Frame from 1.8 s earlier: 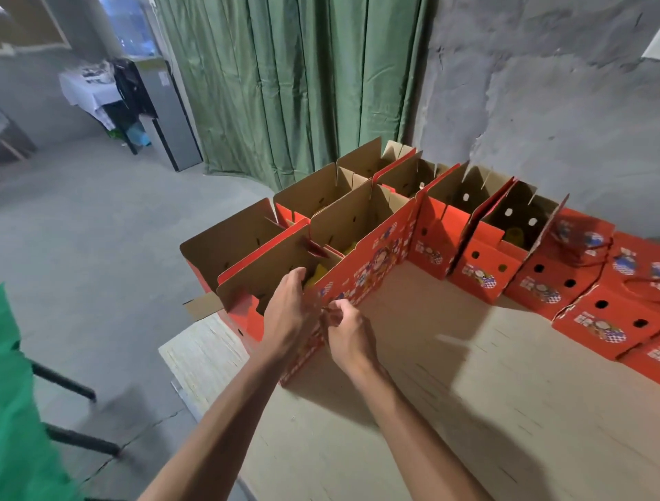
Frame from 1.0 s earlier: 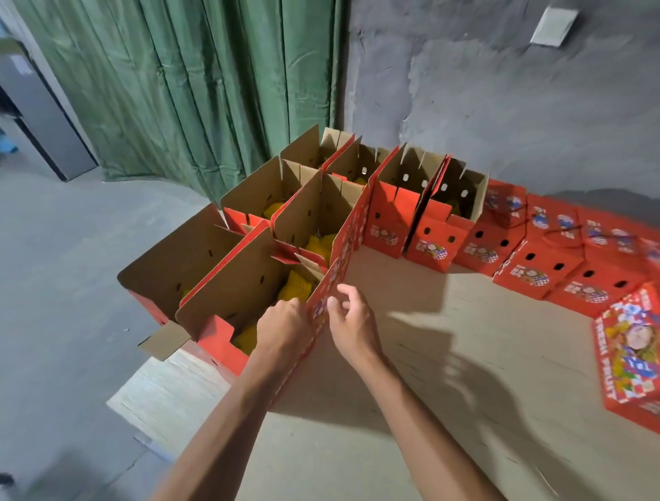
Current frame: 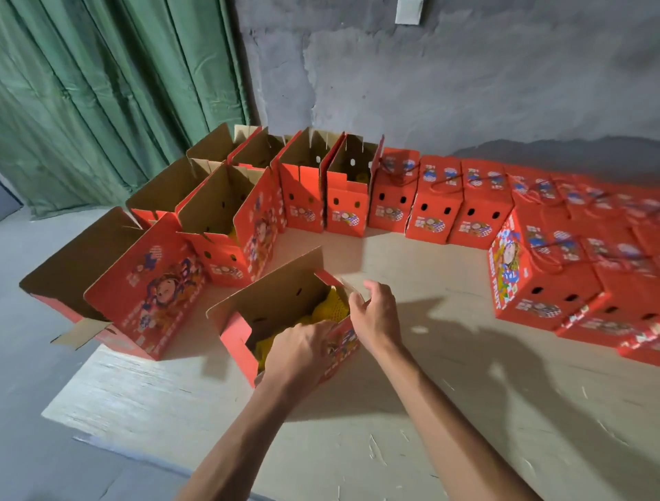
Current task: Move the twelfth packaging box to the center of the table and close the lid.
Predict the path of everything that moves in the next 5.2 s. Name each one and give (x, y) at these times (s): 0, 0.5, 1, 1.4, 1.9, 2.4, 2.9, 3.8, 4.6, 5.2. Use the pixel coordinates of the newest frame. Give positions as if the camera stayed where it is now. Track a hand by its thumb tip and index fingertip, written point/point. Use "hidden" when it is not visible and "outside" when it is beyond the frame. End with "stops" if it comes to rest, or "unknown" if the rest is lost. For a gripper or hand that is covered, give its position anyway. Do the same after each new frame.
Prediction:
red cardboard fruit gift box: (289, 325) (416, 338) (514, 373) (507, 369) (499, 365) (495, 363) (495, 369) stops
left hand: (333, 330)/(337, 316) (445, 348)/(452, 344) (535, 383)/(548, 381) (543, 378)/(544, 378) (444, 308)/(459, 309) (450, 344)/(440, 336) (445, 343)/(441, 316) (466, 326)/(442, 300) (471, 353)/(450, 317) (472, 351)/(455, 316)
right hand: (357, 292)/(366, 282) (481, 321)/(485, 312) (592, 364)/(581, 364) (573, 352)/(573, 355) (551, 348)/(547, 349) (551, 346)/(558, 329) (550, 352)/(552, 327) (541, 340)/(568, 307) (540, 360)/(542, 330) (577, 350)/(555, 335)

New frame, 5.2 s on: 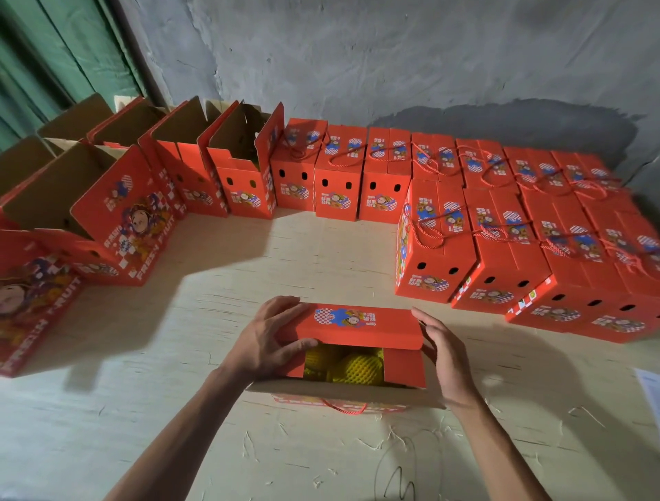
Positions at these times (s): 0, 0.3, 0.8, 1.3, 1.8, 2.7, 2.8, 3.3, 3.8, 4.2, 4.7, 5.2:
left hand: (314, 340)/(308, 302) (310, 335)/(311, 304) (304, 339)/(291, 297) (304, 338)/(309, 310) (295, 326)/(301, 316) (295, 327)/(297, 314) (296, 327)/(297, 315) (299, 336)/(296, 306) (307, 350)/(301, 304) (320, 342)/(318, 304) (300, 320)/(272, 279) (303, 324)/(268, 272)
right hand: (428, 326)/(411, 312) (396, 347)/(404, 315) (397, 344)/(407, 313) (397, 346)/(409, 314) (412, 336)/(403, 327) (409, 341)/(402, 326) (408, 341)/(403, 326) (408, 338)/(418, 313) (394, 344)/(411, 311) (372, 351)/(397, 302) (399, 288)/(407, 285) (373, 330)/(414, 294)

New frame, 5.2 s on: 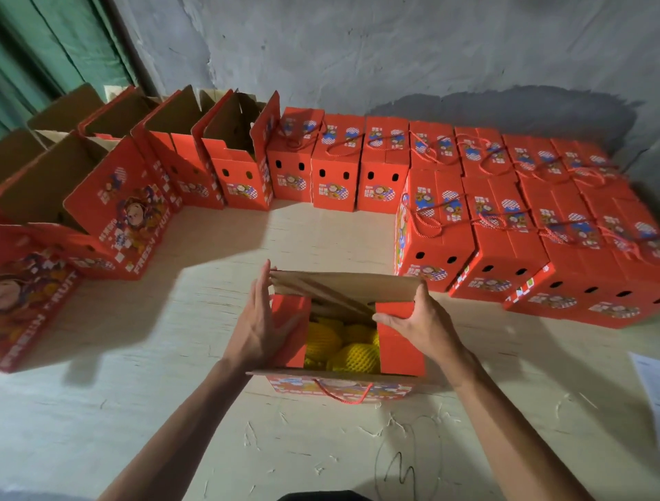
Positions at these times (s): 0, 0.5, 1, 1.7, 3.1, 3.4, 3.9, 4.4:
left hand: (303, 315)/(267, 263) (296, 297)/(283, 296) (301, 317)/(270, 264) (298, 336)/(280, 289) (298, 328)/(279, 285) (297, 326)/(306, 299) (288, 319)/(286, 291) (295, 321)/(290, 299)
right hand: (373, 320)/(413, 284) (404, 285)/(403, 294) (387, 314)/(397, 297) (389, 310)/(397, 298) (378, 331)/(374, 310) (378, 332)/(371, 312) (399, 321)/(410, 295) (388, 333)/(398, 307)

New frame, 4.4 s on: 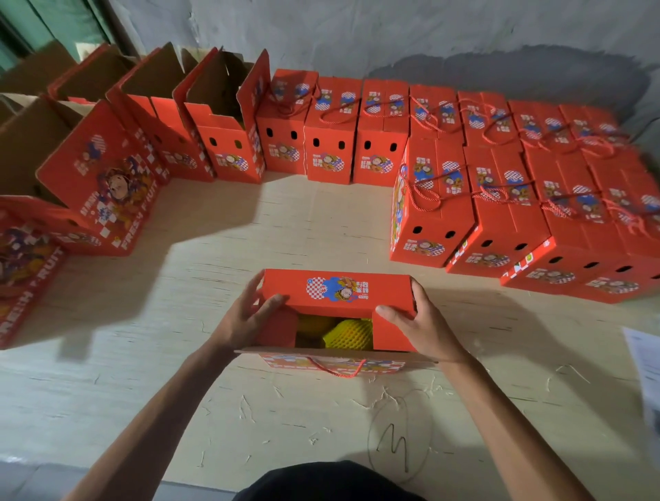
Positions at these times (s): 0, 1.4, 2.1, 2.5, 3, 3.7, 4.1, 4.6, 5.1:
red cardboard fruit gift box: (334, 323) (335, 324) (337, 305) (326, 301) (337, 305) stops
left hand: (285, 297)/(281, 274) (319, 315)/(304, 262) (318, 293)/(284, 270) (321, 295)/(273, 291) (316, 318)/(300, 284) (330, 240)/(329, 234) (331, 239)/(329, 243) (328, 238)/(322, 221) (330, 241)/(321, 221)
right hand: (381, 307)/(392, 281) (381, 303)/(397, 275) (422, 273)/(401, 270) (340, 264)/(363, 236) (323, 275)/(340, 239) (325, 282)/(343, 245) (329, 285)/(343, 246) (327, 315)/(345, 255) (331, 330)/(348, 273)

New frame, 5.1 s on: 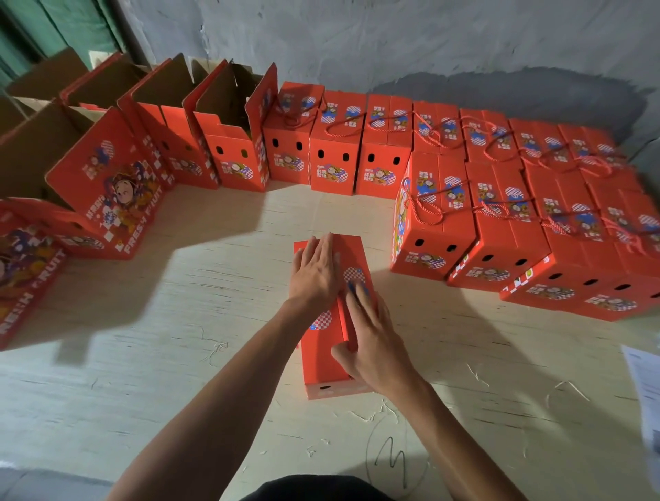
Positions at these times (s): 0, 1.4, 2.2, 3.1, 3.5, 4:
left hand: (334, 252)/(326, 232) (338, 260)/(336, 261) (334, 287)/(332, 280) (339, 279)/(333, 251) (335, 275)/(331, 251) (338, 279)/(306, 266)
right hand: (333, 342)/(351, 284) (340, 329)/(343, 297) (347, 336)/(345, 303) (341, 331)/(345, 305) (351, 324)/(372, 294) (346, 325)/(366, 311)

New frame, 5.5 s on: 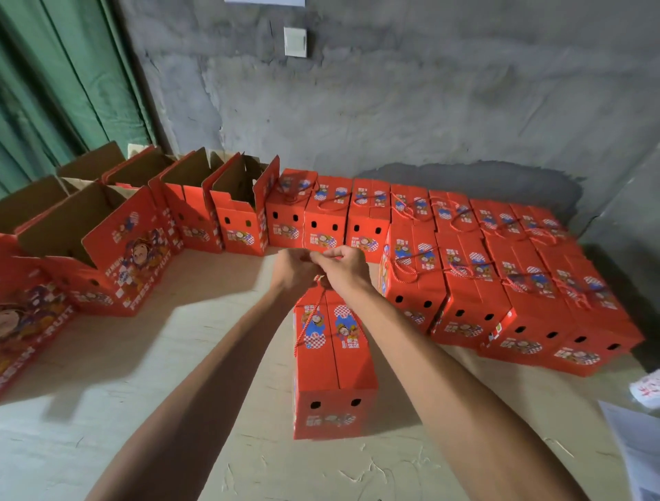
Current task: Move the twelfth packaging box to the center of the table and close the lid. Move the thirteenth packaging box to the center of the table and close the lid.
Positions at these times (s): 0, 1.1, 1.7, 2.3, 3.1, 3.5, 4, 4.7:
red cardboard fruit gift box: (332, 356) (363, 280) (363, 270) (367, 266) stops
red cardboard fruit gift box: (103, 250) (103, 250) (103, 250) (103, 250) (103, 250) (103, 250) (105, 243) (140, 272)
left hand: (315, 271)/(320, 269) (345, 255)/(349, 251) (340, 230)/(341, 223) (250, 300)/(258, 291) (110, 306)/(119, 297) (56, 235)/(61, 232) (117, 216)/(116, 222) (147, 255)/(143, 261)
right hand: (311, 253)/(321, 259) (368, 199)/(367, 194) (356, 215)/(362, 213) (281, 282)/(293, 282) (136, 276)/(159, 272) (83, 237)/(102, 238) (114, 229)/(123, 226) (139, 227)/(147, 224)

